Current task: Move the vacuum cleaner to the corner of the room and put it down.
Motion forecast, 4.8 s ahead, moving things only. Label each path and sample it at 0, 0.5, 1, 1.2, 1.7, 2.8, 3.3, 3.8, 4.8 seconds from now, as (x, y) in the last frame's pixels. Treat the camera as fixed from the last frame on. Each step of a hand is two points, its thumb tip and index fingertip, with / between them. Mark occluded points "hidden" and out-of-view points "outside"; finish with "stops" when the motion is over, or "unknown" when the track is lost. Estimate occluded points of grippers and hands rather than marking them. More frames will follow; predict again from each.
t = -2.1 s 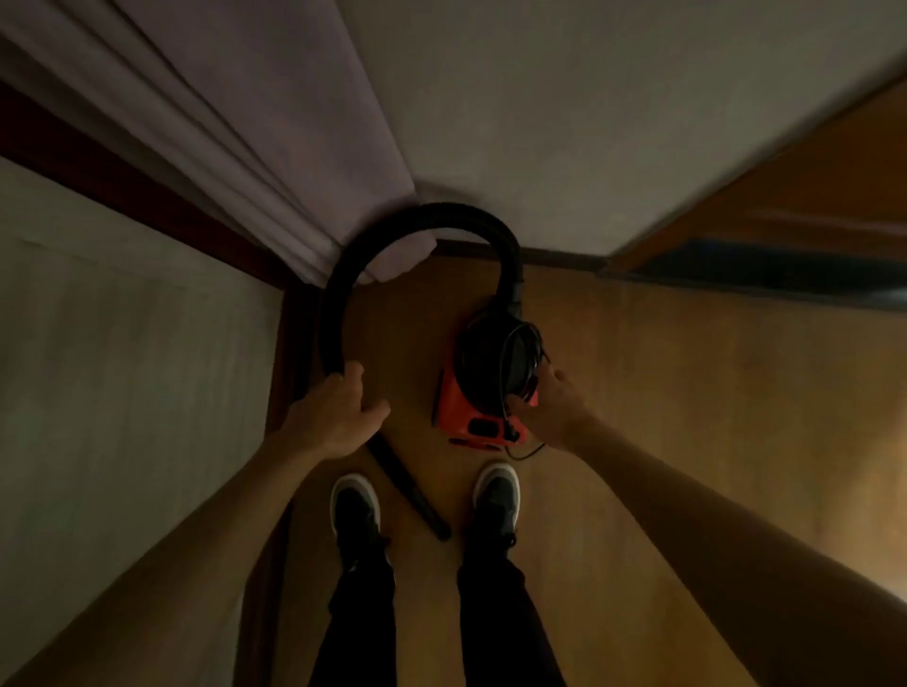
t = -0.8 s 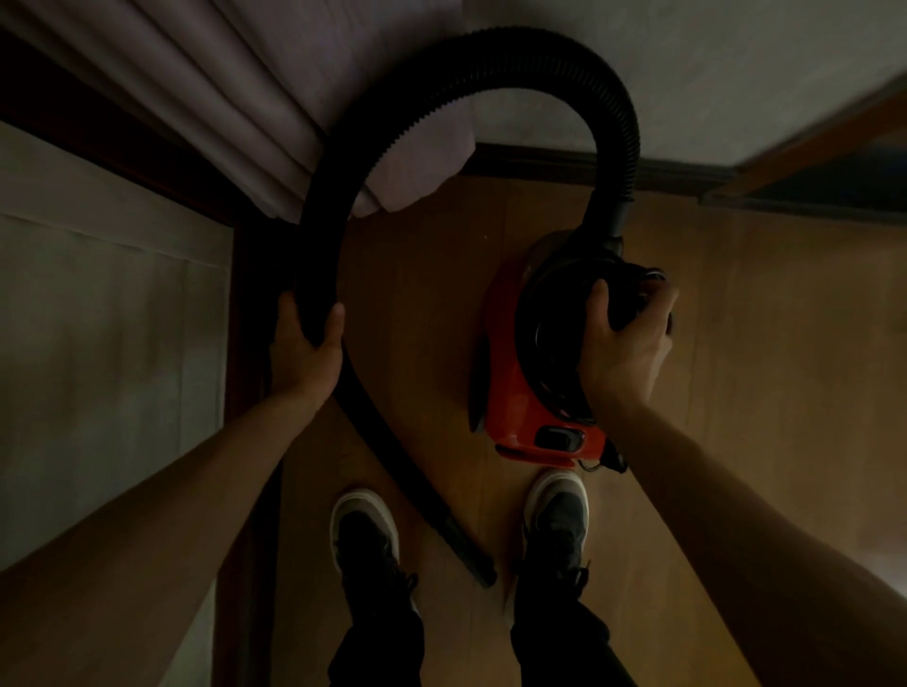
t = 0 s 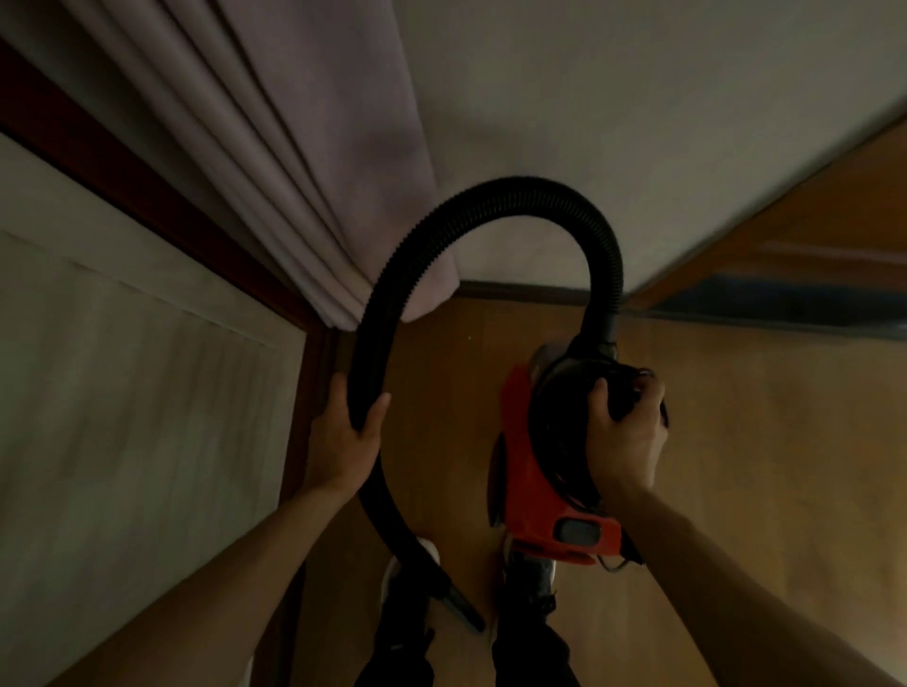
red and black vacuum cleaner: (564, 456) (834, 573) hidden hidden hidden hidden hidden hidden hidden
black ribbed vacuum hose: (400, 276) (567, 139) hidden hidden hidden hidden hidden hidden hidden
black power cord with plug: (581, 439) (864, 531) hidden hidden hidden hidden hidden hidden hidden
left hand: (386, 390)/(368, 375) (531, 312)/(505, 297) unknown
right hand: (606, 378)/(624, 378) outside unknown

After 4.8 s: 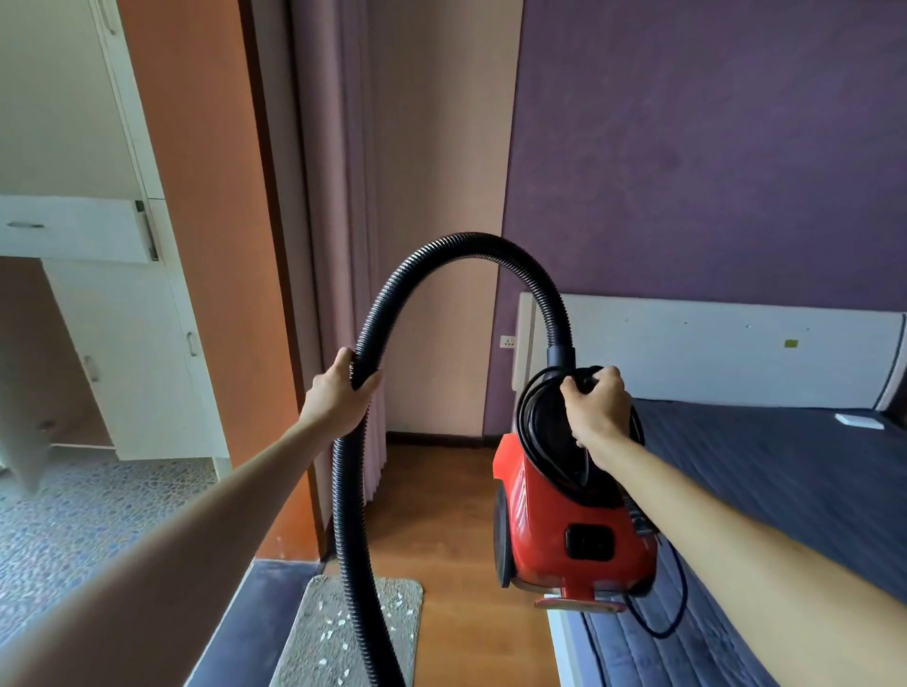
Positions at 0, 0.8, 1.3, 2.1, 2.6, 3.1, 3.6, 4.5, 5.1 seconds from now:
red and black vacuum cleaner: (570, 493) (527, 392) (520, 352) (482, 328) (453, 330) (440, 355) (433, 416) (428, 476) (421, 491)
black ribbed vacuum hose: (373, 337) (397, 283) (424, 261) (398, 256) (378, 273) (379, 325) (375, 404) (367, 492) (363, 509)
black power cord with plug: (567, 436) (524, 355) (517, 322) (476, 308) (447, 312) (430, 342) (423, 406) (421, 469) (416, 485)
left hand: (379, 374)/(362, 364) (398, 308)/(386, 307) (419, 287)/(408, 287) (393, 281)/(384, 282) (372, 299)/(363, 301) (383, 347)/(375, 351) (391, 416)/(389, 421) (394, 497)/(390, 504) (383, 514)/(377, 522)
right hand: (567, 378)/(586, 383) (522, 311)/(534, 314) (513, 292)/(521, 293) (469, 283)/(476, 282) (438, 291)/(443, 290) (421, 324)/(424, 323) (413, 389)/(415, 388) (409, 456)/(411, 454) (403, 472)/(406, 470)

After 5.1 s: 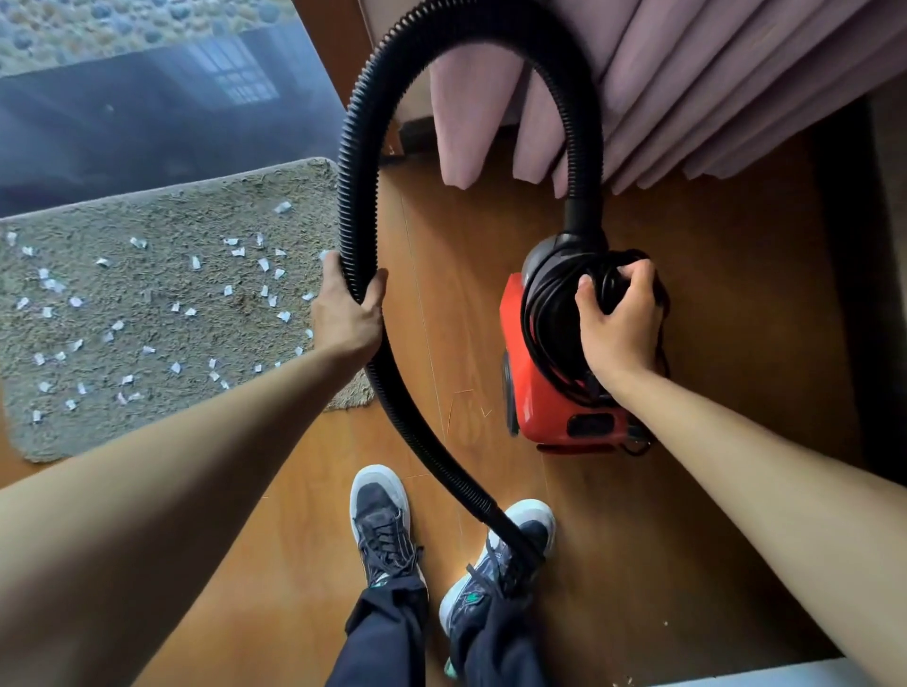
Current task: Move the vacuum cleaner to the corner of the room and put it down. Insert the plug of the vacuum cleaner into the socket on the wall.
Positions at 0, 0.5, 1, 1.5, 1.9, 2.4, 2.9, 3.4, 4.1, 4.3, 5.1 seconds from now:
red and black vacuum cleaner: (574, 348) (564, 330) (562, 330) (567, 338) stops
black ribbed vacuum hose: (357, 191) (362, 201) (354, 211) (337, 184) (342, 224) stops
black power cord with plug: (578, 329) (569, 309) (566, 307) (578, 317) stops
left hand: (381, 268)/(356, 261) (379, 252)/(352, 246) (374, 262)/(353, 255) (374, 242)/(299, 202) outside unknown
right hand: (589, 274)/(612, 279) (581, 256)/(603, 262) (581, 256)/(603, 263) (577, 276)/(614, 256) outside unknown

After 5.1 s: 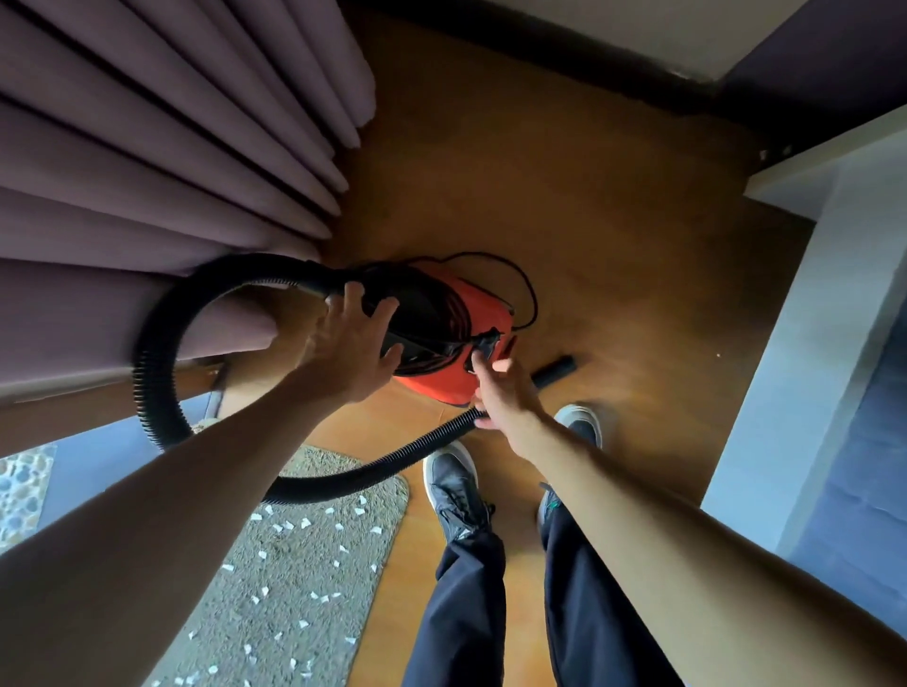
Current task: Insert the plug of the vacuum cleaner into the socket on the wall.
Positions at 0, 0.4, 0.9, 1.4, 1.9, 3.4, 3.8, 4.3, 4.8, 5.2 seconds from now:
black power cord with plug: (482, 344) (478, 344) (518, 203) outside hidden hidden hidden hidden hidden hidden
left hand: (397, 347)/(387, 303) (381, 340)/(384, 311) (396, 288)/(390, 291) (547, 117)/(521, 146) unknown
right hand: (472, 352)/(483, 370) (473, 322)/(468, 339) (504, 201)/(489, 217) outside unknown

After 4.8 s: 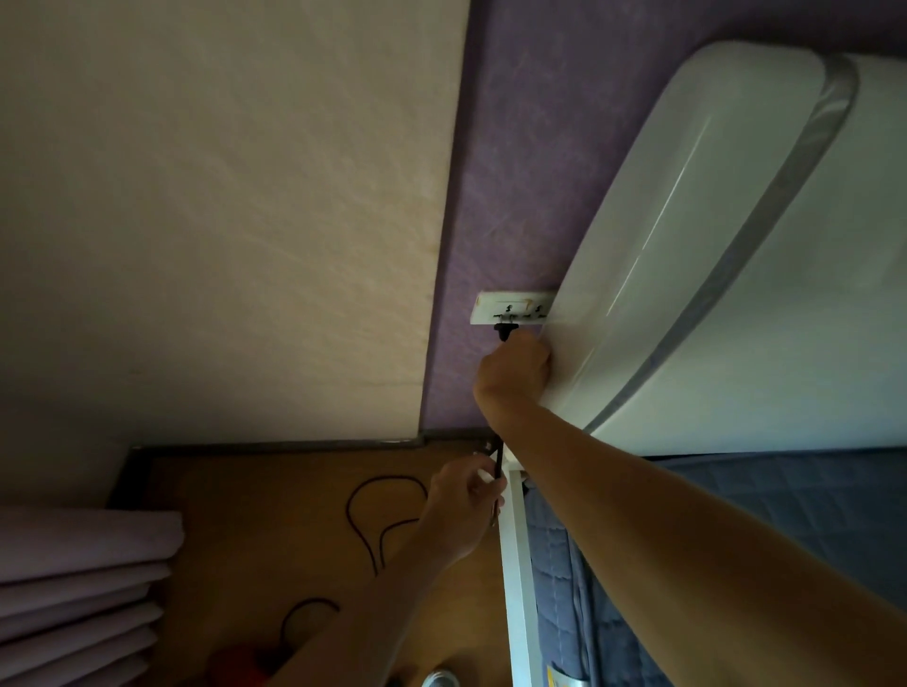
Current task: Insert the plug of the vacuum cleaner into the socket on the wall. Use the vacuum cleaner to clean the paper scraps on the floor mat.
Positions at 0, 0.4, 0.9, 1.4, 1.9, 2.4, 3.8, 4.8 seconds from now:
black power cord with plug: (506, 330) (511, 318) (389, 529) stops
left hand: (498, 477)/(503, 491) (479, 459)/(482, 477) (447, 435)/(429, 397) (116, 378)/(85, 202) unknown
right hand: (509, 348)/(513, 341) (508, 338)/(515, 332) (477, 349)/(507, 312) (422, 313)/(474, 122) unknown

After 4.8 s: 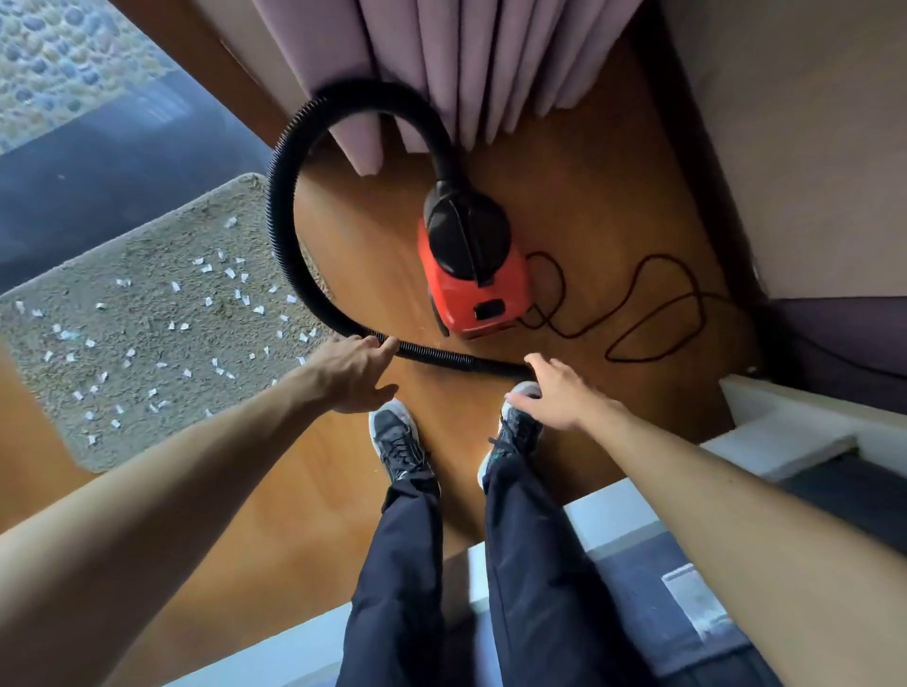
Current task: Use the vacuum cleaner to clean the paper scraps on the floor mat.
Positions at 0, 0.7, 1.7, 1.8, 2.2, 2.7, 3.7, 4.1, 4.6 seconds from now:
black ribbed vacuum hose: (285, 244) (285, 244) (269, 270) (259, 256) (216, 269) (237, 335) (321, 374) (313, 369) (340, 364)
left hand: (402, 379)/(394, 333) (409, 367)/(409, 334) (402, 394)/(400, 370) (403, 396)/(398, 374) (383, 376)/(364, 363) (283, 374)/(273, 351) (280, 361)/(244, 349) (309, 354)/(276, 341) (317, 350)/(287, 335)
right hand: (507, 396)/(529, 360) (464, 357)/(474, 372) (490, 370)/(495, 385) (496, 362)/(518, 373) (381, 292)/(416, 254) (170, 324)/(129, 236) (241, 351)/(237, 336) (383, 329)/(377, 331) (444, 291)/(480, 307)

